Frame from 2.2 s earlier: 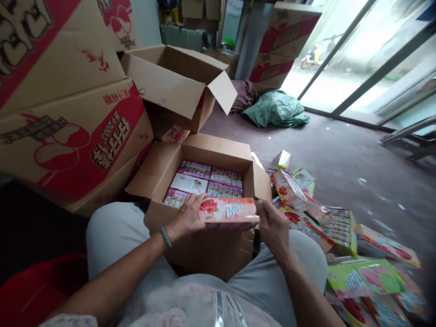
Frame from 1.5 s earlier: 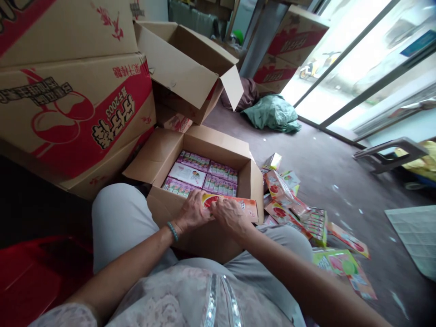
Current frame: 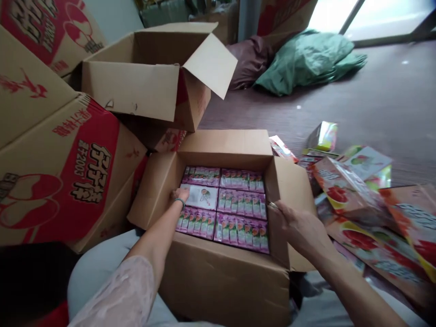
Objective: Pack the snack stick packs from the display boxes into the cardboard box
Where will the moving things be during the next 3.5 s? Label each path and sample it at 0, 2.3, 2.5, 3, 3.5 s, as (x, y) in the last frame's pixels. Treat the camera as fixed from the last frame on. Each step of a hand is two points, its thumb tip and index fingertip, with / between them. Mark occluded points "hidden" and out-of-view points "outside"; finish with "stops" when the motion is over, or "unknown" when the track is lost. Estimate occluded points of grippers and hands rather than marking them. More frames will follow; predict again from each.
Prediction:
purple passion fruit snack box: hidden (230, 240) (235, 240) (243, 242) (224, 223)
small utility knife: (274, 207) hidden hidden hidden (331, 272)
right hand: (276, 211)/(276, 214) (253, 272)/(252, 273) (212, 280)/(212, 279) (222, 276)/(224, 271) (368, 307)/(346, 291)

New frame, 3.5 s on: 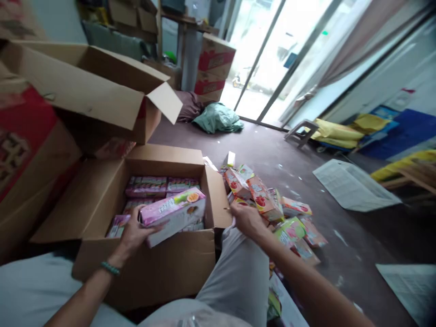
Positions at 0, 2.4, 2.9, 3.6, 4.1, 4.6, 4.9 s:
purple passion fruit snack box: (173, 214) (217, 152) stops
purple passion fruit snack box: (183, 195) (188, 203) (178, 186) (188, 219) (186, 221) (228, 174) (223, 158)
small utility knife: (228, 209) (212, 183) hidden hidden (214, 207) (209, 194) (207, 187)
left hand: (162, 225)/(148, 207) (187, 190)/(177, 188) (162, 192)/(151, 178) (159, 253)/(142, 229) (157, 250)/(142, 226) (215, 172)/(207, 168) (191, 174)/(186, 181)
right hand: (238, 215)/(233, 216) (214, 184)/(214, 187) unknown

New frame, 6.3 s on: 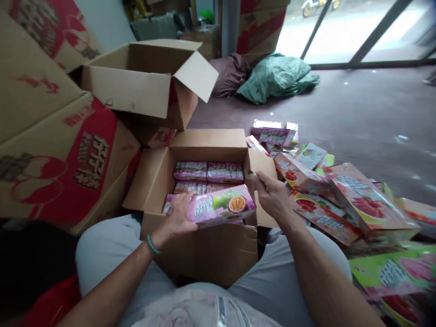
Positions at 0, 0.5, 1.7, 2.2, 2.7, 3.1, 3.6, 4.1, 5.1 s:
purple passion fruit snack box: (218, 205) (234, 208) (297, 145) stops
purple passion fruit snack box: (170, 204) (170, 204) (170, 204) (185, 207) (194, 212) (194, 209) (192, 210) (205, 202) (223, 219)
small utility knife: (253, 175) hidden (249, 195) (244, 176) (243, 178) (240, 178) (238, 178) (241, 184) (255, 195)
left hand: (201, 222)/(198, 193) (199, 234)/(190, 212) (276, 147)/(274, 152) (189, 201)/(180, 194) (192, 211)/(190, 200) (185, 218)/(190, 197) (180, 212)/(184, 201) (179, 223)/(179, 198) (185, 243)/(181, 224)
right hand: (250, 178)/(250, 186) (192, 229)/(193, 227) (252, 202)/(249, 205) (244, 176)/(244, 182) (242, 180)/(244, 184) (240, 180)/(243, 184) (237, 179)/(240, 184) (238, 187)/(239, 195) (212, 227)/(214, 226)

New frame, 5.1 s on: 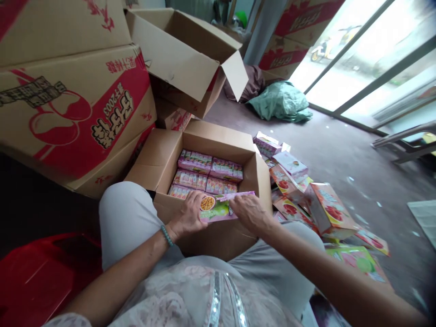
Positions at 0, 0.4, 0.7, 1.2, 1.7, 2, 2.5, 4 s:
purple passion fruit snack box: (226, 207) (214, 204) (237, 178) (269, 147) stops
purple passion fruit snack box: (226, 169) (226, 169) (226, 169) (226, 169) (231, 169) (231, 177) (233, 174) (233, 203)
small utility knife: (274, 190) (276, 194) (272, 184) (267, 170) (259, 174) (257, 175) (269, 169) (268, 201)
left hand: (207, 217)/(209, 199) (205, 209)/(206, 190) (255, 172)/(245, 175) (237, 154)/(231, 158) (223, 173)/(225, 163) (218, 179)/(223, 172) (220, 180)/(218, 167) (214, 212)/(213, 192)
right hand: (237, 207)/(235, 207) (288, 201)/(282, 201) (273, 204)/(270, 207) (270, 172)/(267, 178) (261, 175)/(259, 180) (259, 176)/(257, 180) (269, 171)/(265, 177) (282, 202)/(272, 204)

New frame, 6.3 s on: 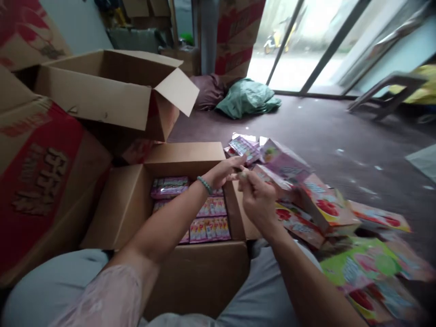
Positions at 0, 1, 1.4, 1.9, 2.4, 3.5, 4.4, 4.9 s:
purple passion fruit snack box: (170, 187) (173, 187) (173, 187) (169, 206) (176, 200) (210, 237) (244, 141) (244, 141)
small utility knife: (241, 171) (211, 191) (209, 193) (211, 193) (219, 186) hidden (230, 213) (225, 193)
left hand: (238, 156)/(239, 165) (177, 193)/(173, 181) (174, 194)/(173, 182) (163, 207)/(167, 196) (165, 214)/(161, 198) (173, 267)/(161, 249) (234, 161)/(232, 171) unknown
right hand: (242, 179)/(236, 183) (217, 195)/(214, 196) (216, 198)/(211, 197) (218, 196)/(214, 199) (220, 189)/(221, 195) (189, 255)/(191, 255) (236, 216)/(235, 219) (228, 194)/(229, 199)

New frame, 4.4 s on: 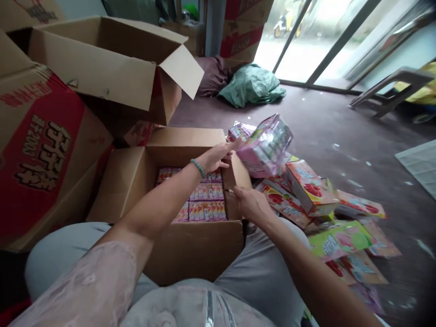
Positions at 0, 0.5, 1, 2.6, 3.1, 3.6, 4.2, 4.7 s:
pink and orange snack box: (206, 192) (206, 192) hidden hidden (219, 180) (208, 177) (187, 172) (187, 172)
small utility knife: (231, 192) (227, 175) (232, 177) (238, 175) (235, 168) (234, 167) (237, 172) (233, 170)
right hand: (237, 194)/(236, 198) (230, 177)/(230, 181) (240, 179)/(237, 182) (245, 178)/(242, 182) (240, 170)/(239, 175) (239, 170)/(238, 173) (239, 174)/(240, 178) (235, 172)/(235, 175)

